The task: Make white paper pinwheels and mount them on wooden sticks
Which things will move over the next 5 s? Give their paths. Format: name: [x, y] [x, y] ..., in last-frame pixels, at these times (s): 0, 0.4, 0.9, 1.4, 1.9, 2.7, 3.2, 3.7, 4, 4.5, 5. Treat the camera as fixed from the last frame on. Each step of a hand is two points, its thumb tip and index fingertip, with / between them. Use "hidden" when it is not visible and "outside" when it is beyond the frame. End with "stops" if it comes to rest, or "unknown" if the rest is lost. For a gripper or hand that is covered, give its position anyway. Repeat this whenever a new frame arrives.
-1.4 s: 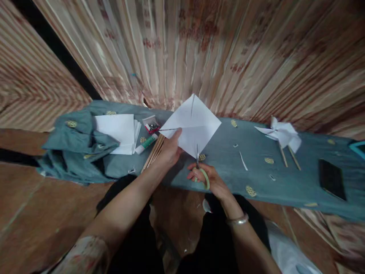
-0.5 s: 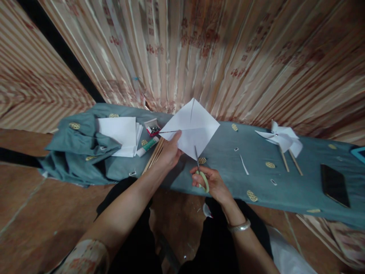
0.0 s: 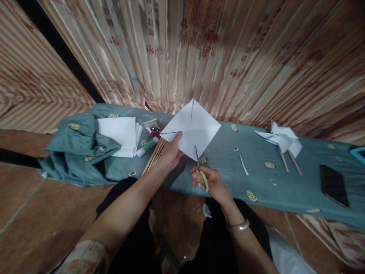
white paper square with diagonal slits: [192, 130] [195, 134] [193, 133] [196, 137] [196, 136] [197, 137] [197, 138] [197, 138] [191, 134] [198, 142] [206, 156]
scissors with light green handles: [199, 168] [200, 167] [199, 166] [201, 166] [200, 165] [201, 165] [201, 164] [200, 164] [199, 169] [241, 158] [239, 157]
left hand: [183, 133]/[183, 129] [185, 135]/[185, 133] [184, 135]/[185, 133] [188, 137]/[188, 137] [188, 137]/[187, 137] [189, 137]/[187, 137] [190, 139]/[188, 139] [189, 138]/[188, 137] [183, 132]/[182, 130] [191, 139]/[189, 135] [197, 143]/[200, 145]
right hand: [190, 174]/[191, 175] [190, 172]/[191, 174] [190, 172]/[191, 173] [190, 171]/[192, 172] [191, 170]/[192, 171] [191, 170]/[195, 175] [190, 169]/[195, 175] [189, 169]/[195, 175] [190, 175]/[192, 178] [228, 159]/[230, 157] [222, 162]/[227, 159]

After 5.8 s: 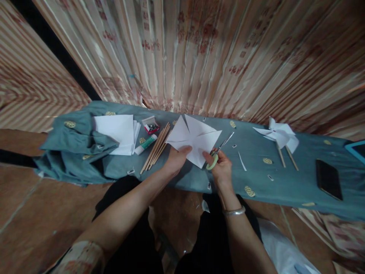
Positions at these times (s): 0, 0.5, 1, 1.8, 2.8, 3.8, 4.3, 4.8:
white paper square with diagonal slits: [193, 139] [191, 134] [189, 129] [189, 130] [188, 129] [190, 133] [192, 135] [194, 136]
scissors with light green handles: [217, 151] [203, 171] [201, 169] [200, 168] [199, 167] stops
right hand: [203, 153]/[208, 154] [196, 173]/[194, 174] [194, 172]/[194, 177] stops

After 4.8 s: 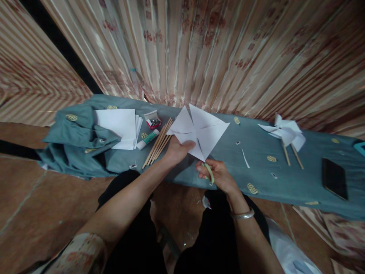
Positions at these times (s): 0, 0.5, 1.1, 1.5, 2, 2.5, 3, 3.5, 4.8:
white paper square with diagonal slits: [197, 132] [197, 132] [198, 134] [198, 134] [198, 134] [196, 133] [198, 148] [195, 150] [195, 150]
scissors with light green handles: [204, 161] [205, 161] [206, 162] [205, 162] [206, 161] [205, 165] [234, 162] [238, 162] [240, 155]
left hand: [195, 143]/[192, 137] [195, 144]/[193, 138] [196, 146]/[194, 140] [197, 147]/[195, 141] [196, 147]/[195, 140] [195, 145]/[193, 137] [198, 155]/[195, 146] [181, 152]/[176, 134] [196, 170]/[198, 159]
right hand: [194, 169]/[197, 170] [194, 169]/[198, 171] [195, 169]/[198, 171] [195, 168]/[199, 172] [194, 168]/[201, 173] [195, 170]/[198, 170] [229, 166]/[239, 157] [233, 163]/[239, 158] [208, 150]/[220, 141]

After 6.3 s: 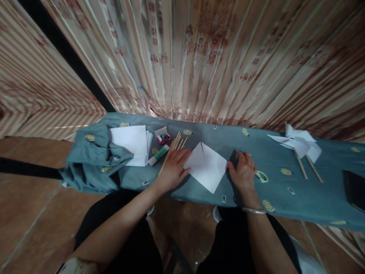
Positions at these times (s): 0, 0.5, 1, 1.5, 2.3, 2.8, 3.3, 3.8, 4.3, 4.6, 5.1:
green and white glue stick: [159, 155] [160, 154] [197, 167] [208, 166] [222, 156] [219, 160] [217, 163] stops
left hand: [191, 169]/[192, 155] [157, 159]/[160, 151] [196, 169]/[198, 164] [205, 171]/[206, 168] [196, 175]/[206, 171] [200, 176]/[209, 172] [203, 175]/[209, 172] stops
right hand: [231, 161]/[238, 152] [231, 160]/[237, 152] [208, 163]/[202, 160] [215, 159]/[209, 160] [227, 154]/[225, 155] [218, 161]/[218, 158] [211, 165]/[213, 160] stops

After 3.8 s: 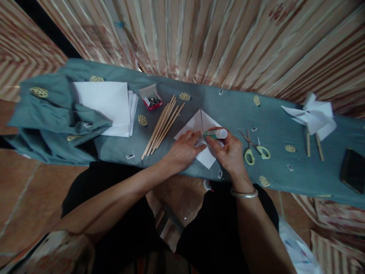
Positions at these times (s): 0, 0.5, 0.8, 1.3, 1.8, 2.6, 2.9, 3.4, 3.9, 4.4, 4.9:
green and white glue stick: [214, 134] [216, 133] [217, 134] [217, 135] [215, 135] [214, 134] [215, 133] [215, 131] [227, 133] [233, 135] [223, 136]
left hand: [198, 149]/[205, 146] [198, 149]/[204, 147] [197, 150]/[204, 147] [198, 149]/[204, 147] [199, 150]/[205, 147] [198, 149]/[205, 146] [197, 150]/[205, 146] [198, 150]/[205, 146] [195, 150]/[204, 146] [198, 136]/[200, 130] [188, 147]/[198, 134]
right hand: [207, 138]/[208, 133] [209, 136]/[210, 132] [210, 137]/[211, 133] [209, 139]/[210, 134] [207, 139]/[208, 134] [206, 138]/[208, 134] [206, 136]/[209, 133] [207, 134]/[210, 131] [218, 135]/[220, 132] [231, 133]/[230, 133] [217, 138]/[220, 132]

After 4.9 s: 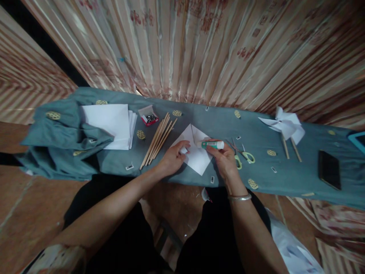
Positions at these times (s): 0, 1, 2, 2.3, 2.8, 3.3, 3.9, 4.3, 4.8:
green and white glue stick: [210, 145] [207, 147] [203, 150] [203, 150] [197, 150] [151, 133] [148, 139] [144, 141] [144, 141]
white glue stick cap: [183, 151] [188, 152] [191, 153] [191, 153] [186, 155] [139, 138] [137, 144] [135, 147] [135, 147]
left hand: [182, 157]/[191, 144] [189, 159]/[194, 140] [187, 160]/[197, 142] [188, 160]/[197, 142] [190, 160]/[193, 147] [147, 141]/[147, 133] [158, 153]/[161, 142] [190, 170]/[195, 165] [193, 162]/[193, 163]
right hand: [206, 147]/[209, 142] [209, 147]/[209, 145] [205, 148]/[205, 147] [205, 148]/[204, 147] [195, 149]/[195, 149] [200, 152]/[200, 147] [213, 155]/[211, 152] [210, 161]/[202, 157] [208, 161]/[202, 156]

